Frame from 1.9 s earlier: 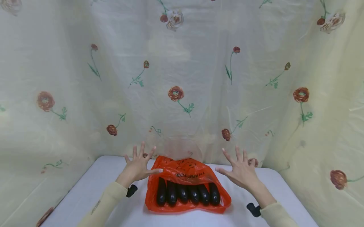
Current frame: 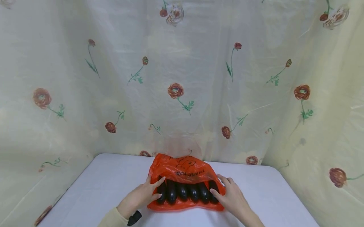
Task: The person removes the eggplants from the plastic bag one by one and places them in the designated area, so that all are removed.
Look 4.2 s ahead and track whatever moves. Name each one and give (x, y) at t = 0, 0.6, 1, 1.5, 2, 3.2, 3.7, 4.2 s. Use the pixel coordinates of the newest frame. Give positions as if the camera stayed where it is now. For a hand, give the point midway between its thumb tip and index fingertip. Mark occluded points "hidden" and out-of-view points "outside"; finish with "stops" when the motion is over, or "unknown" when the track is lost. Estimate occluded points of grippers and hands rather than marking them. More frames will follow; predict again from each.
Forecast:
right hand: (215, 177) (215, 180) (216, 183) (217, 186) (217, 186) (216, 193) stops

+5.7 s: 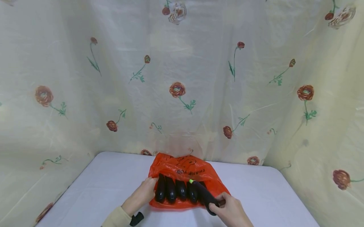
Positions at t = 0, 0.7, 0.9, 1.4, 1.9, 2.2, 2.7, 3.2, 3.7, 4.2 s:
dark purple eggplant: (206, 197) (219, 182) (224, 179) (234, 177) (236, 178) (238, 180) (238, 183) (238, 184) (236, 184) (235, 184)
right hand: (215, 197) (227, 185) (232, 182) (239, 179) (240, 179) (242, 181) (241, 183) stops

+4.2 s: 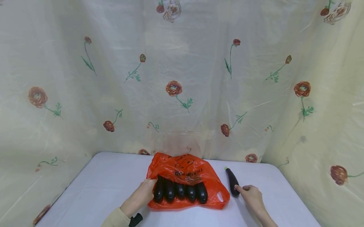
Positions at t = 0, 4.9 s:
right hand: (240, 183) (206, 188)

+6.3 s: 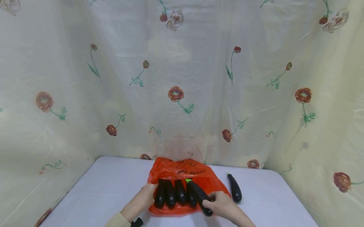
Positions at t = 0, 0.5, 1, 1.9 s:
dark purple eggplant: (200, 197) (204, 191) (221, 179) (242, 175)
right hand: (208, 197) (213, 192) (226, 179) (245, 176)

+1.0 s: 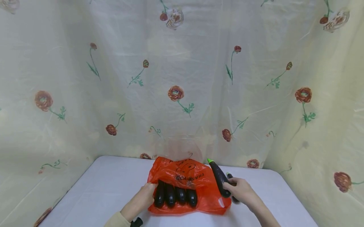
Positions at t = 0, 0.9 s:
dark purple eggplant: (221, 178) (242, 175)
right hand: (226, 179) (245, 175)

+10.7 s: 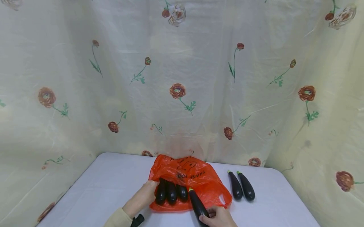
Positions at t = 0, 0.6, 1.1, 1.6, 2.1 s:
dark purple eggplant: (198, 207) (197, 206) (209, 194) (228, 182) (245, 179)
right hand: (205, 209) (205, 209) (217, 195) (235, 182) (248, 178)

